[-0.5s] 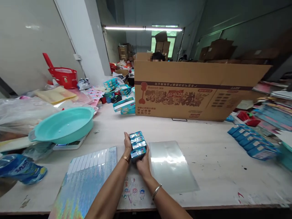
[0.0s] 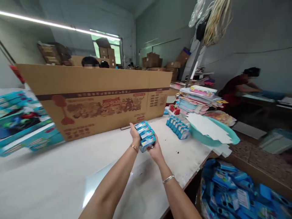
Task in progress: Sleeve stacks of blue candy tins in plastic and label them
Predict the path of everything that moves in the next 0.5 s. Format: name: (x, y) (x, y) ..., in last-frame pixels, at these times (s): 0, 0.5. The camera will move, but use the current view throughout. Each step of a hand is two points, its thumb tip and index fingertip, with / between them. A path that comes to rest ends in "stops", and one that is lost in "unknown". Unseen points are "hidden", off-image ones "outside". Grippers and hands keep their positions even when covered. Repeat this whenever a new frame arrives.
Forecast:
stack of blue candy tins: (145, 134) (176, 143)
single blue candy tin: (148, 144) (180, 153)
right hand: (144, 147)/(149, 132) (179, 150)/(180, 139)

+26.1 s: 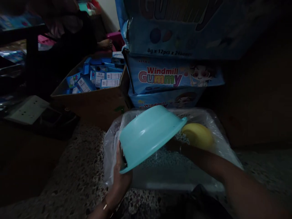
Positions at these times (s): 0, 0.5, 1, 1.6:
yellow plastic bowl: (198, 136) (198, 136) (193, 132) (184, 130)
left hand: (130, 155)/(115, 141) (134, 148)/(126, 134) (141, 155)/(127, 140) (155, 158)/(134, 148)

